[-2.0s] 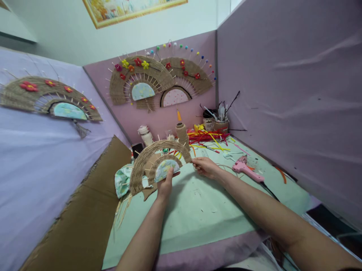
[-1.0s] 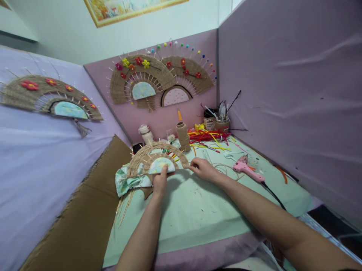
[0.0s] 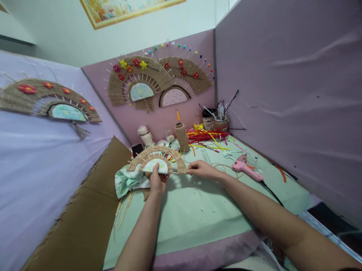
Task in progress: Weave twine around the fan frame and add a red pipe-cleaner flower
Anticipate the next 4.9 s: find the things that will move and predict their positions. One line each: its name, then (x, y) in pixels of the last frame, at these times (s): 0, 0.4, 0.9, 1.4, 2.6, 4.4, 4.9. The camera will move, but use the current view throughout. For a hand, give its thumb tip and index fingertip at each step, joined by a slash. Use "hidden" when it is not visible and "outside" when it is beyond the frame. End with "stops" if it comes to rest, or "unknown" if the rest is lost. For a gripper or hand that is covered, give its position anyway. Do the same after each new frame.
twine-woven fan frame: (157, 160) (159, 161) (161, 162) (166, 163) (163, 163) (171, 170) (172, 169)
loose strand of jute twine: (187, 171) (187, 172) (188, 173) (193, 178) (189, 168) (189, 167) (188, 165)
left hand: (159, 163)/(160, 163) (160, 163)/(160, 164) (163, 163)/(165, 164) (167, 164)/(168, 166) (164, 164)/(164, 167) (169, 168)/(172, 165) (168, 168)/(172, 165)
right hand: (187, 172)/(189, 175) (186, 172)/(188, 175) (187, 176)/(191, 179) (190, 183)/(191, 185) (189, 173)/(189, 169) (188, 172)/(189, 170) (188, 167)/(188, 168)

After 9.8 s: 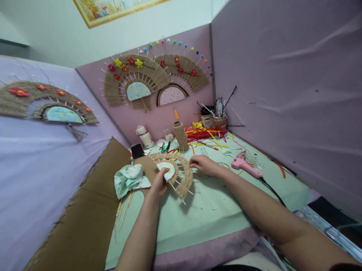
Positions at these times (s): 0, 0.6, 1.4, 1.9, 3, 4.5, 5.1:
twine-woven fan frame: (173, 169) (174, 171) (175, 173) (174, 172) (171, 169) (176, 176) (175, 175)
loose strand of jute twine: (190, 164) (191, 164) (191, 162) (190, 159) (188, 159) (192, 155) (194, 153)
right hand: (191, 166)/(190, 168) (191, 165)/(191, 168) (189, 165)/(192, 166) (190, 160)/(189, 162) (190, 161)/(188, 162) (192, 157)/(190, 159) (194, 152)/(196, 154)

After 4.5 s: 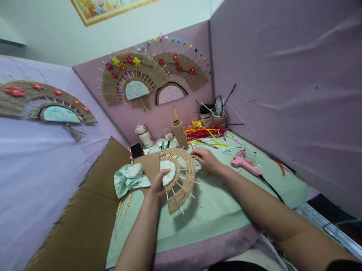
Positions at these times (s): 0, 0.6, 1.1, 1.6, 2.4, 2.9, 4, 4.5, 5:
twine-woven fan frame: (176, 175) (174, 174) (174, 172) (173, 171) (169, 169) hidden (169, 165) (165, 163) (163, 162)
left hand: (170, 170)/(173, 169) (169, 170)/(172, 169) (168, 166)/(171, 162) unknown
right hand: (191, 156)/(190, 158) (193, 151)/(195, 153) (192, 153)/(193, 155) (193, 151)/(194, 154) (193, 152)/(193, 155) (190, 154)/(192, 157) (189, 160)/(186, 161) stops

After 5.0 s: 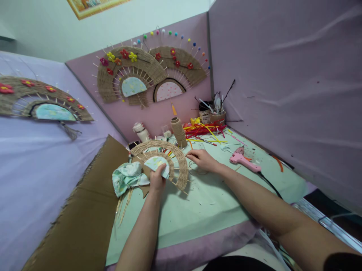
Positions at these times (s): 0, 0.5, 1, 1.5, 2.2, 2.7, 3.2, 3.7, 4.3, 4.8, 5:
twine-woven fan frame: (161, 160) (161, 160) (160, 160) (158, 160) (157, 160) (157, 159) (157, 159) (157, 158) (155, 158) stops

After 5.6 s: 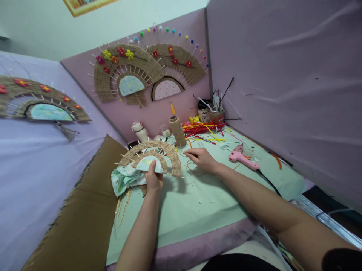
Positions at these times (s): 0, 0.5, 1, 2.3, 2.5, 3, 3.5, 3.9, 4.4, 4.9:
twine-woven fan frame: (151, 157) (150, 158) (146, 158) (147, 157) (153, 157) (156, 157) (162, 160) (164, 161) (165, 161) (167, 165)
loose strand of jute twine: (183, 153) (181, 157) (181, 161) (182, 166) (184, 163) (185, 159) (183, 163) stops
left hand: (155, 160)/(151, 159) (156, 160)/(152, 159) (152, 160)/(148, 160) (158, 159)/(153, 158) (161, 160)/(156, 159) (158, 157)/(156, 155) (162, 158)/(162, 156) (165, 162)/(164, 161) (168, 164)/(164, 161) (165, 166)/(164, 167)
right hand: (186, 154)/(182, 155) (185, 159)/(181, 160) (184, 162)/(180, 164) (182, 168)/(184, 171) (183, 165)/(186, 166) (186, 155)/(189, 157) (184, 161)/(185, 163) (186, 160)/(187, 162) (187, 161)/(187, 163) (185, 163)/(183, 165)

